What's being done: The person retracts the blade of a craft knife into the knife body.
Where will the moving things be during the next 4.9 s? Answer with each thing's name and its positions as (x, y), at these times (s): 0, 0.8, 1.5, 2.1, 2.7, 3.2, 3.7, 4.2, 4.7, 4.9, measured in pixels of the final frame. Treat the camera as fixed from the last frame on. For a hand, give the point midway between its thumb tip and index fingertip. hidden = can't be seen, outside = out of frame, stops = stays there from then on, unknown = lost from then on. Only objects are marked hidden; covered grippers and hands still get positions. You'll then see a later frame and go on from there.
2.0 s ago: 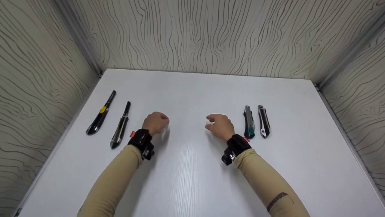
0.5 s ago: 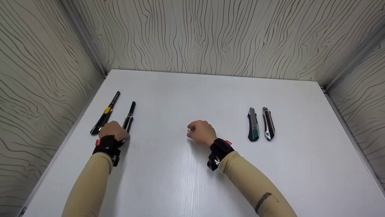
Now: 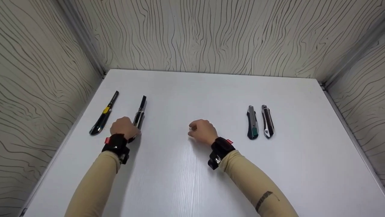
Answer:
silver and black craft knife: (138, 121) (185, 118) (212, 119) (216, 124) (219, 124) stops
left hand: (140, 138) (184, 134) (211, 135) (217, 138) (220, 143) stops
right hand: (194, 135) (210, 126) (217, 123) (219, 124) (222, 120) stops

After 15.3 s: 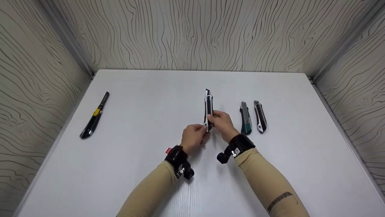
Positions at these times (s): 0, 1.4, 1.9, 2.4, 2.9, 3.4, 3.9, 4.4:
silver and black craft knife: (209, 112) (208, 113) (208, 112) (209, 112) (208, 112) (219, 114) (228, 116) (228, 118)
left hand: (212, 135) (212, 135) (211, 135) (212, 135) (212, 132) (222, 134) (230, 134) (228, 134)
right hand: (212, 120) (212, 121) (212, 121) (213, 121) (212, 122) (223, 123) (233, 125) (233, 127)

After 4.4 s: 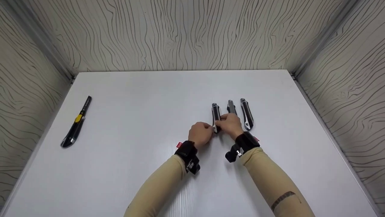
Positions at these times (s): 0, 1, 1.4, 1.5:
left hand: (217, 134) (200, 132) (191, 131) (186, 131)

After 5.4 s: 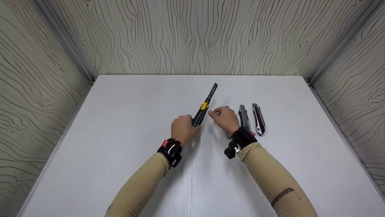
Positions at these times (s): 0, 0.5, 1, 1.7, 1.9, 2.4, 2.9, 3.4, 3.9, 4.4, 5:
black and yellow craft knife: (200, 115) (209, 119) (210, 118) (207, 121) stops
left hand: (201, 131) (209, 137) (211, 136) (209, 143) (210, 144) (210, 144) (211, 145) (211, 145) stops

